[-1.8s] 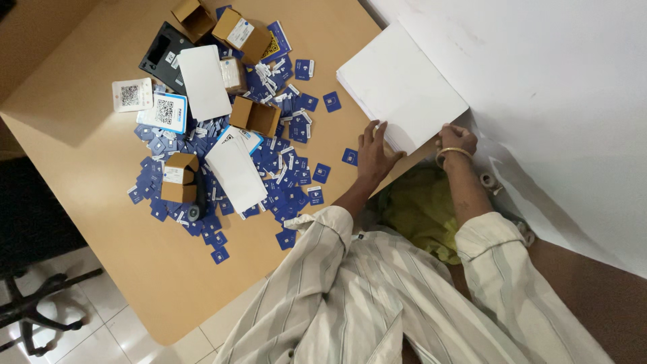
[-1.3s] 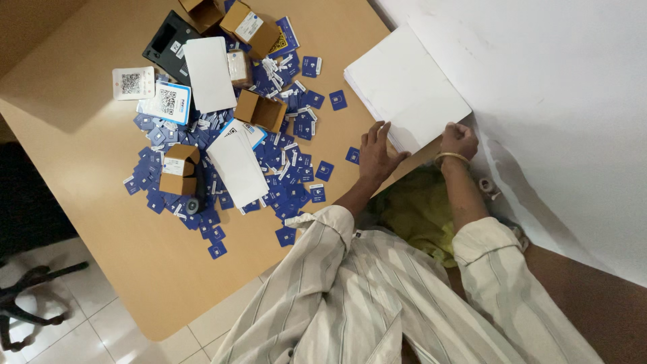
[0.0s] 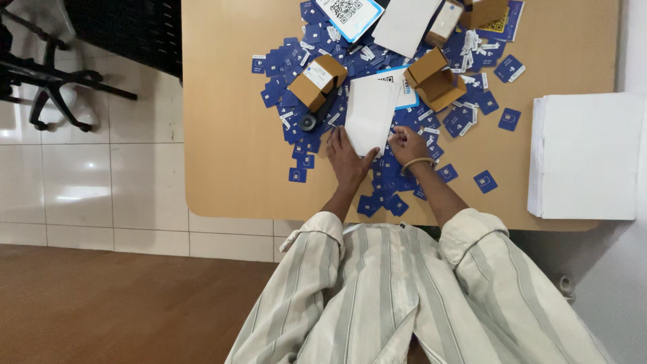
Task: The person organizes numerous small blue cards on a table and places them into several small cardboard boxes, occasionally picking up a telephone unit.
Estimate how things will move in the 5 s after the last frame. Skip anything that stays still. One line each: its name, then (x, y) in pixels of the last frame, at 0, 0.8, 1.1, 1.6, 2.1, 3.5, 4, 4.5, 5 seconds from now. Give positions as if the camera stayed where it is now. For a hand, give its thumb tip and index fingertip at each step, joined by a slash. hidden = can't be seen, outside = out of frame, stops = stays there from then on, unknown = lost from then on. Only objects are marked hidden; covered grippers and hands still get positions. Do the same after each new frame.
white card: (371, 117) (374, 115) (380, 113) (405, 97) (488, 91) (592, 112) (596, 106) (589, 99) (589, 99)
left hand: (378, 150)/(340, 127) (375, 151)/(354, 128) (358, 134)/(353, 125) (374, 122)/(370, 106) (440, 116)/(442, 95) (555, 119)/(554, 103) (555, 120)/(557, 103) (544, 122)/(544, 102) (453, 115)/(454, 105)
right hand: (390, 138)/(396, 129) (381, 140)/(387, 122) (384, 130)/(394, 121) (417, 114)/(420, 116) (491, 115)/(485, 119) (604, 133)/(600, 134) (614, 138)/(620, 139) (611, 131)/(612, 131) (516, 119)/(511, 121)

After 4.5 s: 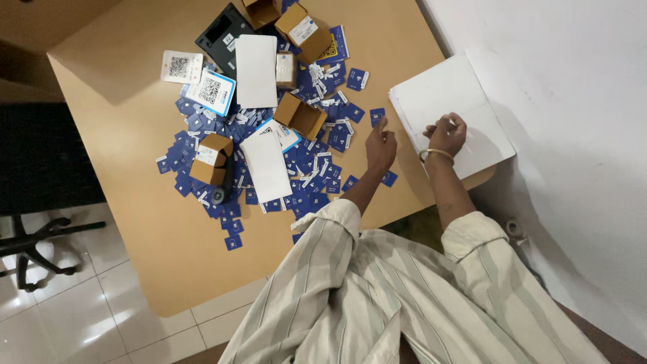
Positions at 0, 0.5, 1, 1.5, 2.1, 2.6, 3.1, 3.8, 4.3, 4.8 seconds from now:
white card: (266, 167) (266, 167) (274, 162) (277, 155) (273, 154) (267, 151) (262, 154) (260, 147) (262, 128) (298, 104)
left hand: (390, 131)/(384, 114) (318, 155)/(316, 146) (258, 193)/(245, 188) (261, 184)/(236, 179) (264, 182)/(232, 177) (260, 185)/(226, 179) (256, 189)/(222, 183) (246, 180)/(218, 177) (240, 167)/(225, 160) (291, 152)/(250, 138)
right hand: (445, 116)/(448, 115) (371, 136)/(370, 139) (300, 163)/(302, 158) (272, 177)/(281, 158) (264, 181)/(272, 162) (263, 184)/(268, 164) (262, 187)/(261, 169) (254, 172)/(271, 155) (261, 134)/(265, 140) (274, 126)/(284, 124)

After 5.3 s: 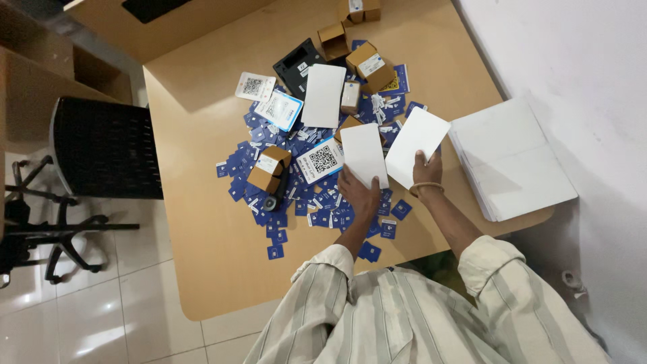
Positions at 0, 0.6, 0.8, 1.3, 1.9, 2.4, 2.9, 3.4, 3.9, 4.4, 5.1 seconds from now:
white card: (417, 148) (469, 153) (491, 159) (518, 166) (518, 165) (521, 168) (519, 171) (531, 166) stops
white card: (364, 155) (383, 170) (383, 170) (383, 170) (383, 170) (383, 170) (383, 170) (373, 171) (383, 169) (395, 169) (513, 184)
left hand: (377, 178)/(342, 165) (459, 195)/(427, 155) (478, 198)/(451, 154) (507, 199)/(483, 154) (510, 198)/(491, 153) (509, 199)/(493, 154) (507, 203)/(488, 155) (436, 191)/(394, 159) (370, 180)/(358, 173) (380, 177)/(374, 168) (492, 182)/(484, 171)
right hand: (418, 151)/(422, 147) (479, 158)/(480, 156) (502, 166)/(501, 167) (531, 171)/(529, 172) (532, 176)/(540, 176) (533, 174)/(550, 181) (540, 172)/(565, 184) (446, 166)/(462, 156) (396, 174)/(404, 164) (415, 175)/(416, 171) (521, 199)/(520, 198)

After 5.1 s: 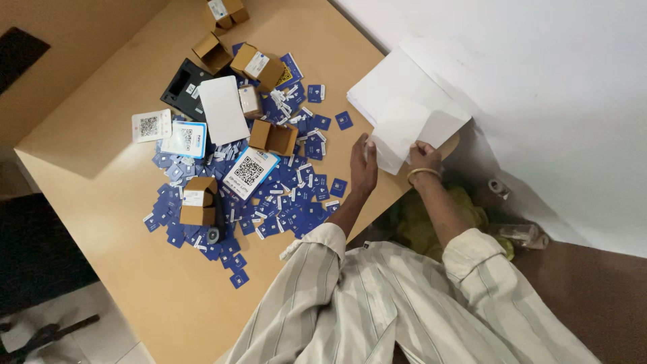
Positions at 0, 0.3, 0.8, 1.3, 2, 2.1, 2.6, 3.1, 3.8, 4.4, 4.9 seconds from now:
white card: (400, 134) (430, 134) (434, 134) (435, 132) (431, 123) (439, 116) stops
QR code card with white back: (250, 172) (250, 172) (250, 172) (250, 172) (250, 172) (250, 172) (250, 172) (252, 174) (254, 166) (235, 165) (244, 169)
left hand: (371, 144)/(365, 135) (410, 138)/(400, 129) (425, 135)/(410, 123) (427, 130)/(411, 118) (421, 127)/(405, 111) (415, 128)/(400, 113) (312, 145)/(294, 133) (259, 190)/(231, 185) (262, 189)/(226, 166) (244, 184)/(216, 182) (239, 184)/(249, 173)
right hand: (412, 144)/(413, 144) (442, 142)/(444, 141) (447, 147)/(448, 150) (445, 143)/(445, 146) (445, 133)/(447, 137) (444, 130)/(449, 132) (338, 128)/(342, 127) (261, 163)/(261, 157) (257, 169)/(252, 162) (253, 162)/(250, 155) (247, 164)/(249, 149)

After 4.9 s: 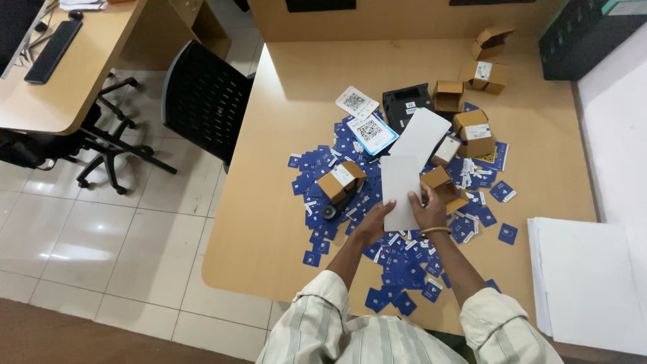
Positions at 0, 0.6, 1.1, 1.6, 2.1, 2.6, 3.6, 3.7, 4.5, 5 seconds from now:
QR code card with white back: (401, 192) (435, 192) (521, 216) (580, 246) (585, 242) (580, 241) (590, 250) stops
left hand: (393, 201)/(403, 200) (410, 197)/(411, 190) (480, 209)/(486, 209) (543, 224)/(550, 230) (568, 225)/(567, 225) (568, 232)/(541, 225) (438, 174)/(418, 163) (426, 166)/(408, 162) (393, 146)/(404, 150) (400, 147)/(396, 153)
right hand: (410, 193)/(420, 183) (453, 201)/(457, 202) (538, 236)/(538, 237) (594, 269)/(593, 269) (606, 265)/(602, 266) (611, 261)/(610, 269) (470, 177)/(477, 176) (459, 168)/(468, 163) (425, 136)/(443, 119) (422, 140)/(452, 109)

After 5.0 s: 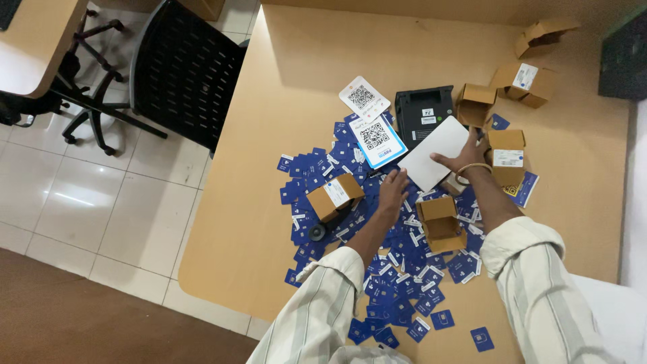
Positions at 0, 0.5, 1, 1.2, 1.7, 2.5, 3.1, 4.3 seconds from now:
white card: (436, 153) (436, 151) (415, 211) (413, 235) (405, 244) (376, 230) stops
white card: hidden hidden (425, 276) (418, 300) (403, 310) (435, 293) (446, 275) (623, 363)
left hand: (404, 171)/(400, 171) (412, 179)/(395, 170) (425, 239)/(400, 209) (405, 246)/(398, 234) (386, 250)/(390, 247) (416, 298)/(412, 287) (417, 279)/(414, 272) (561, 331)/(566, 339)
right hand: (433, 160)/(476, 125) (464, 143)/(466, 147) (442, 203)/(441, 209) (426, 244)/(426, 239) (438, 272)/(431, 269) (451, 286)/(451, 283) (454, 290)/(445, 285) outside

